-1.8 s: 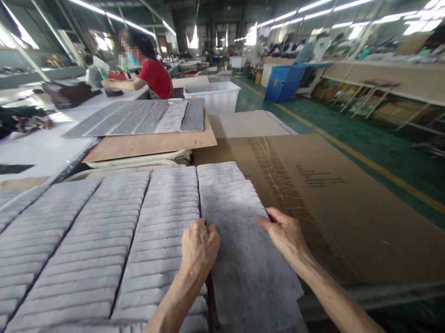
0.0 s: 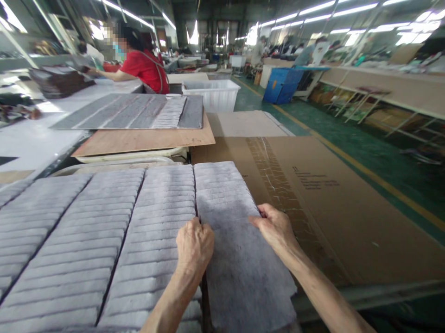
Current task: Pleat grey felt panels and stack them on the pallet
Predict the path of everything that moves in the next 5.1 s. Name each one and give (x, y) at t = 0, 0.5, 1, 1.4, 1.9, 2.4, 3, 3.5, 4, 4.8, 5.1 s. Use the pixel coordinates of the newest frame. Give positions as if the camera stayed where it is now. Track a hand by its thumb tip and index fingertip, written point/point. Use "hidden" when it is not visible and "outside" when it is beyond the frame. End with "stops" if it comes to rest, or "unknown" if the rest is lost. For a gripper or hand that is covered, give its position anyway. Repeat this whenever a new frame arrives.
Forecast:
left hand: (199, 230)/(204, 235) (200, 225)/(203, 234) (202, 227)/(203, 231) (206, 224)/(199, 223) (264, 265)/(245, 227) (262, 263)/(245, 227) (261, 262)/(244, 226) (260, 262)/(244, 227) (261, 262)/(243, 226) stops
right hand: (252, 218)/(251, 215) (253, 219)/(251, 215) (254, 219)/(252, 214) (253, 219)/(252, 214) (253, 215)/(255, 210) (239, 196)/(238, 182) (242, 191)/(244, 191) (245, 206)/(254, 213) (246, 211)/(251, 216) (247, 211)/(253, 220) (256, 219)/(257, 212)

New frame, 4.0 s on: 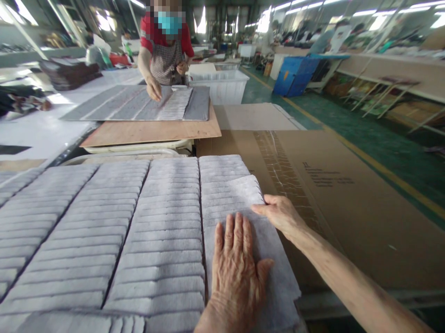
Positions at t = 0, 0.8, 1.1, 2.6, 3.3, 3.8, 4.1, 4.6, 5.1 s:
overlapping grey felt panels: (248, 252) (246, 252) (245, 257) (243, 264) (244, 264) (243, 268) stops
left hand: (266, 258)/(249, 221) (268, 261)/(250, 224) (268, 261)/(250, 224) (211, 225)/(203, 231) (207, 223)/(203, 231) (213, 232)/(209, 224) (214, 231)/(206, 232) (206, 228)/(202, 235) (207, 228)/(202, 236)
right hand: (252, 206)/(257, 211) (253, 206)/(258, 215) (262, 214)/(264, 207) (261, 221)/(271, 230) (263, 223)/(269, 229) (260, 230)/(264, 220) (261, 228)/(278, 237) (264, 228)/(280, 239) (263, 228)/(276, 238)

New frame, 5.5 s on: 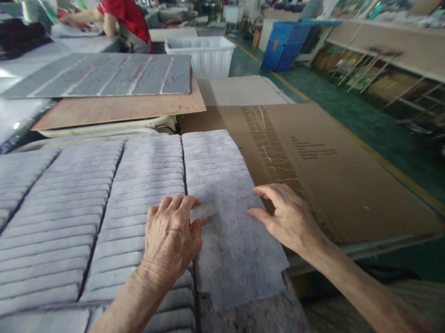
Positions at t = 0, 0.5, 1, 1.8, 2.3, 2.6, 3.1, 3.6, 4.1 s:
left hand: (197, 215)/(196, 204) (191, 214)/(187, 225) (191, 214)/(187, 226) (185, 223)/(186, 200) (192, 209)/(191, 192) (192, 209)/(201, 194) (191, 207)/(189, 214) (191, 208)/(191, 214) (191, 208)/(187, 198)
right hand: (253, 206)/(255, 193) (253, 203)/(261, 211) (253, 206)/(263, 214) (231, 218)/(226, 198) (239, 205)/(241, 197) (238, 204)/(241, 209) (252, 201)/(265, 212) (251, 204)/(269, 216) (258, 204)/(267, 194)

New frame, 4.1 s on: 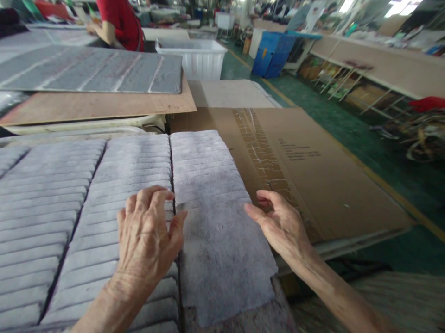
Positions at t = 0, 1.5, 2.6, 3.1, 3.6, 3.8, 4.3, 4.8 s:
left hand: (177, 210)/(174, 200) (208, 258)/(210, 225) (201, 281)/(209, 251) (202, 281)/(213, 250) (202, 284)/(213, 247) (201, 286)/(212, 251) (192, 248)/(202, 223) (183, 219)/(198, 213)
right hand: (247, 204)/(256, 193) (235, 193)/(242, 196) (252, 219)/(254, 218) (256, 219)/(253, 218) (243, 223)/(241, 198) (211, 254)/(212, 214) (211, 258)/(205, 227) (226, 290)/(212, 275)

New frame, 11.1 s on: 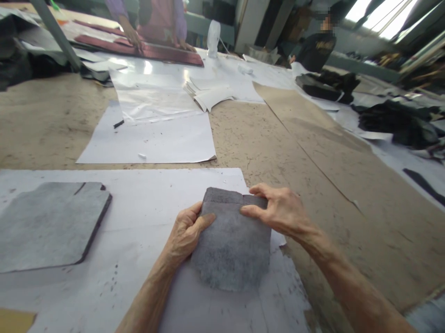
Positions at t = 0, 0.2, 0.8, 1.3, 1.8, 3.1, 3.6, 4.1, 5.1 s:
stack of grey felt panels with maroon backs: (232, 240) (234, 238) (234, 247) (237, 251) (237, 255) (237, 253) (284, 317) outside outside
left hand: (216, 215)/(220, 205) (215, 214)/(219, 204) (222, 228)/(218, 224) (221, 232)/(219, 214) (227, 232)/(229, 220) (229, 237)/(221, 227) (257, 299)/(242, 311) outside outside/(191, 314)
right hand: (243, 208)/(246, 195) (263, 203)/(254, 200) (251, 229)/(253, 219) (254, 238)/(255, 224) (252, 225)/(251, 219) (265, 238)/(259, 225) (317, 305)/(287, 279) outside outside

